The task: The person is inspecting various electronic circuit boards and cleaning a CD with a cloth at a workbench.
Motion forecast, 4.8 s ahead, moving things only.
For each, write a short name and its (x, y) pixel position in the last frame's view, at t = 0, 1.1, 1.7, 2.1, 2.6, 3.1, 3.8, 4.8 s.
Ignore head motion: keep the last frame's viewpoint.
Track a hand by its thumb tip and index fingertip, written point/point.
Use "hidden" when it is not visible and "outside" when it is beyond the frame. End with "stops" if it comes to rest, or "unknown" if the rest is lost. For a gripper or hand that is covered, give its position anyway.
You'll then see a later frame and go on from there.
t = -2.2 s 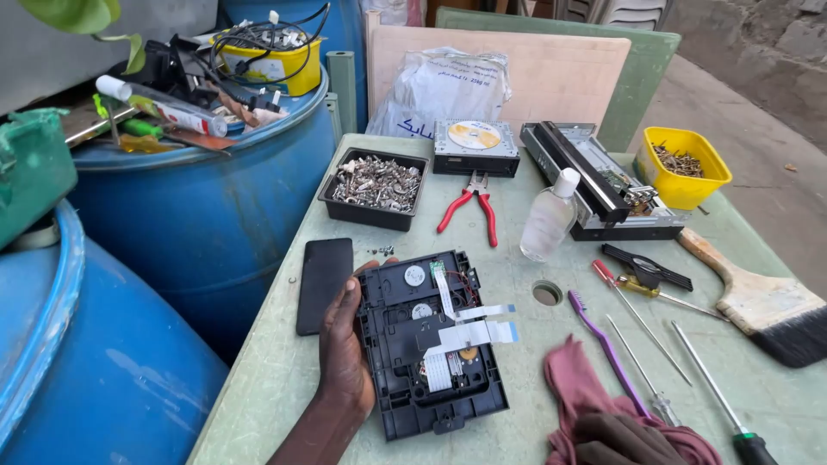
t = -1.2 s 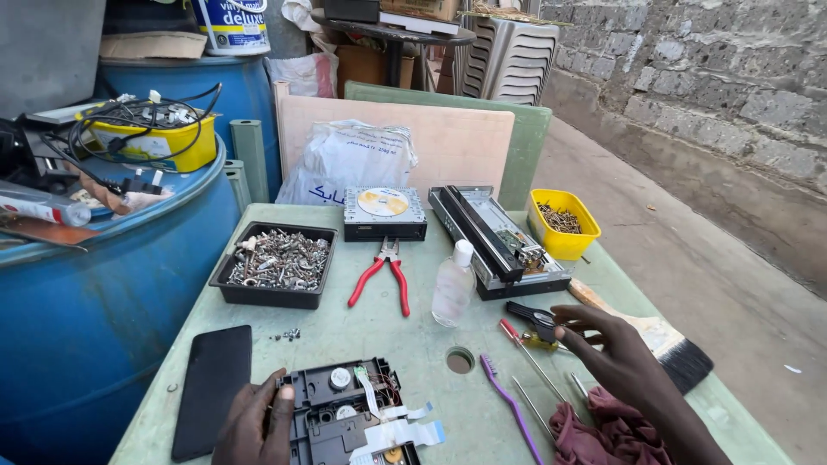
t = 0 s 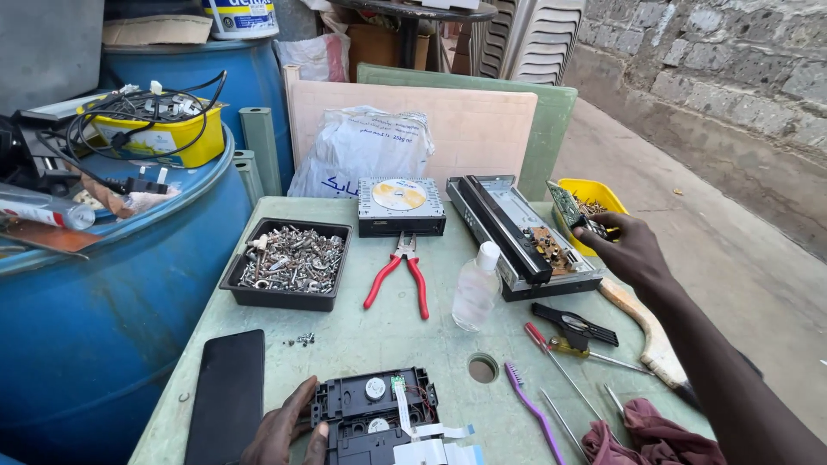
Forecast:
black disc drive mechanism with ribbon cables: (379, 426) (379, 430) (382, 390) (375, 399) stops
small green circuit board: (571, 211) (487, 422) (465, 441) outside outside outside outside outside
left hand: (329, 416)/(314, 372) outside/(359, 410) (324, 445)/(328, 361) outside outside outside outside outside
right hand: (574, 229)/(589, 216) outside/(509, 441) outside/(485, 456) outside outside outside outside outside

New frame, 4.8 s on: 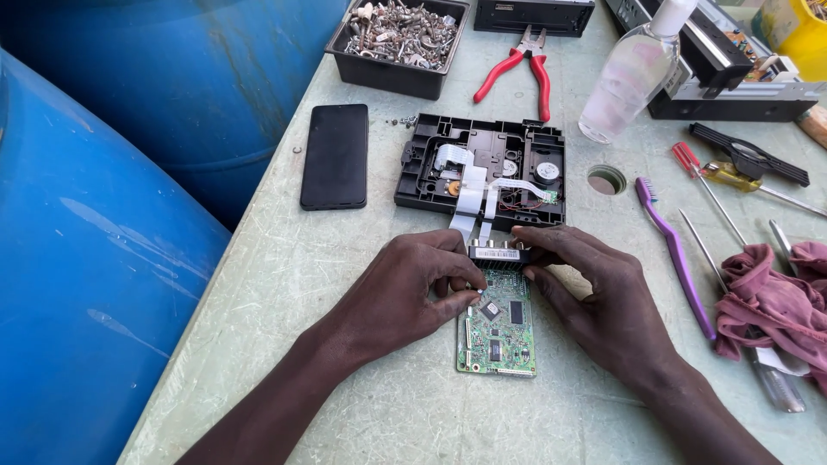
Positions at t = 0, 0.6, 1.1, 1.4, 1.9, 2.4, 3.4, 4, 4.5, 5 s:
small green circuit board: (498, 316) (502, 320) (502, 312) (502, 312) (513, 307) (515, 289) (512, 282) (519, 296) (504, 308) (504, 308)
left hand: (480, 302)/(489, 292) (484, 302)/(493, 296) (408, 214)/(412, 179) (408, 216)/(409, 175) (520, 389)/(520, 358) (541, 350)/(532, 341) (534, 351)/(527, 335) (519, 305)/(517, 306) (512, 269)/(508, 297) (494, 272)/(499, 276)
right hand: (525, 272)/(511, 231) (525, 269)/(510, 229) (561, 244)/(566, 209) (563, 226)/(561, 195) (559, 267)/(545, 261) (559, 316)/(551, 320) (542, 338)/(548, 348) (605, 291)/(585, 267) outside (774, 61)/(794, 66)

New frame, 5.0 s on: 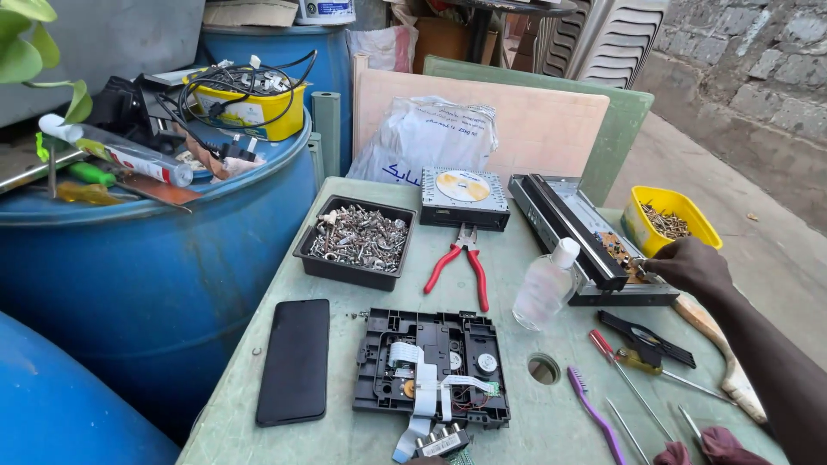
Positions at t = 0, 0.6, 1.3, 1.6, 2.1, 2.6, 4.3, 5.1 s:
small green circuit board: (452, 453) (452, 453) (452, 453) (452, 453) (452, 453) (452, 453) (452, 453) outside
brown power circuit board: (624, 257) (690, 248) outside outside outside outside outside outside
left hand: (450, 451)/(455, 453) outside outside/(460, 451) outside/(457, 443) outside/(467, 453) outside/(471, 453) outside outside
right hand: (639, 259)/(654, 261) (762, 269)/(766, 272) outside outside outside/(538, 451) outside outside outside

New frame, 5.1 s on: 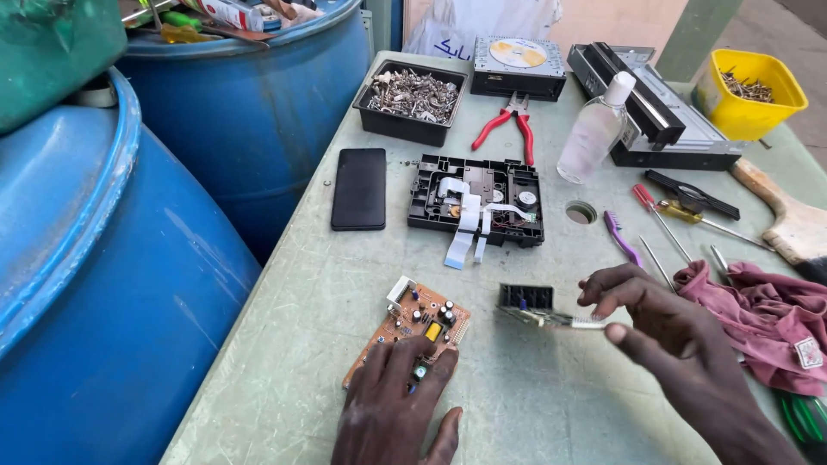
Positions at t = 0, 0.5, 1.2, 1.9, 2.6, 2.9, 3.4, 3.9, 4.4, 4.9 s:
small green circuit board: (549, 314) (600, 338) (550, 333) (579, 279) (577, 270) (568, 252) (548, 214) (541, 223) stops
brown power circuit board: (416, 331) (441, 364) (434, 361) (491, 316) (505, 295) (468, 243) (472, 224) (477, 230) stops
left hand: (455, 415)/(453, 352) (425, 324)/(413, 266) (454, 353)/(454, 305) (490, 250)/(500, 259) (513, 286)/(529, 264) (472, 244)/(470, 202) (478, 214)/(487, 194) (481, 223)/(491, 209) (480, 227)/(491, 208) (481, 230)/(494, 210)
right hand: (604, 330)/(592, 323) (559, 278)/(542, 299) (533, 388)/(510, 302) (575, 325)/(551, 248) (577, 314)/(566, 242) (559, 291)/(571, 217) (533, 248)/(557, 176) (524, 258)/(545, 191) (527, 262)/(547, 196) (528, 263)/(548, 198)

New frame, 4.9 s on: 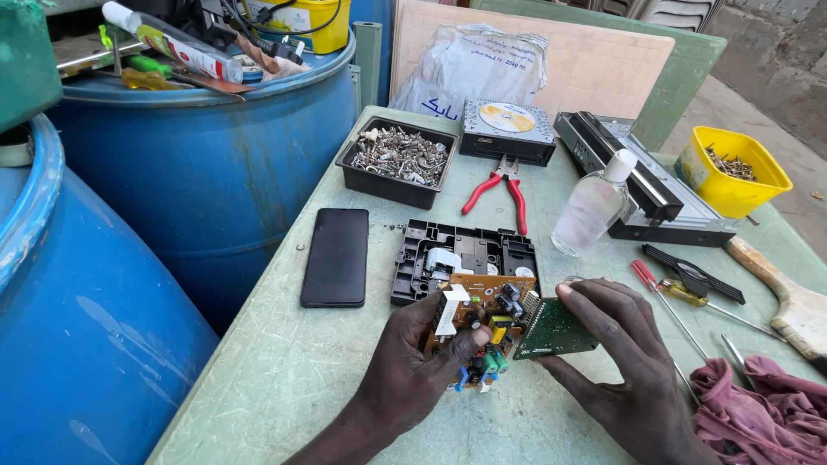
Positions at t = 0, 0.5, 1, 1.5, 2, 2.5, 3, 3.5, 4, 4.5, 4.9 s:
small green circuit board: (558, 328) (554, 330) (553, 329) (556, 330) (555, 331) (553, 338) (546, 348) (542, 352) (544, 357) (550, 369) (547, 388)
brown power circuit board: (481, 329) (483, 332) (483, 332) (483, 335) (484, 337) (495, 338) (483, 336) (481, 337) (485, 340) (492, 347) (494, 354)
left hand: (487, 330)/(500, 300) (489, 335)/(503, 305) (488, 337)/(502, 303) (489, 338)/(503, 312) (490, 337)/(504, 310) (503, 346)/(517, 305) (488, 337)/(505, 301) (485, 336)/(503, 292) (490, 349)/(512, 304) (489, 363)/(519, 320) (473, 379)/(481, 301)
right hand: (537, 361)/(562, 289) (538, 362)/(563, 289) (538, 363)/(563, 291) (539, 366)/(560, 289) (542, 368)/(559, 290) (531, 371)/(555, 280) (529, 389)/(549, 283) (530, 392)/(545, 285) (530, 393)/(540, 294) (540, 374)/(544, 356) (546, 388)/(535, 376)

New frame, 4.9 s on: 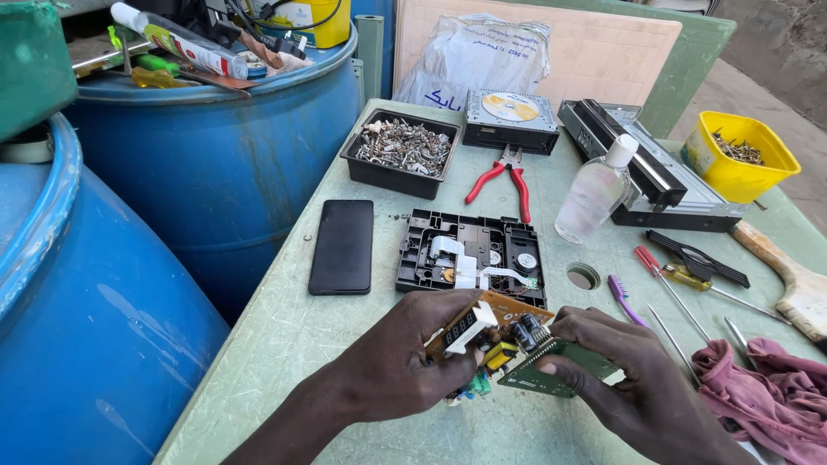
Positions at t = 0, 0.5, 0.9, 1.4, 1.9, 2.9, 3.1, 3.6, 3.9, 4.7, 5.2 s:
small green circuit board: (543, 369) (543, 375) (535, 366) (535, 352) (542, 348) (538, 353) (543, 339) (529, 311) (532, 311) (525, 316) (525, 313)
brown power circuit board: (491, 337) (492, 351) (481, 337) (499, 320) (513, 325) (512, 339) (511, 341) (494, 315) (496, 316) (490, 317) (489, 315)
left hand: (470, 361)/(478, 287) (526, 402)/(543, 330) (499, 353)/(539, 312) (500, 332)/(548, 311) (515, 348)/(547, 307) (558, 356)/(540, 341) (551, 347)/(542, 329) (530, 320)/(498, 317) (532, 319)/(499, 319) (514, 327)/(502, 308) (511, 325)/(509, 308)
right hand: (541, 369)/(532, 358) (554, 375)/(556, 371) (550, 372)/(541, 356) (545, 359)/(545, 348) (544, 358)/(543, 328) (552, 362)/(561, 352) (544, 348)/(556, 342) (524, 327)/(534, 316) (528, 326)/(533, 318) (526, 329)/(527, 315) (521, 329)/(523, 313)

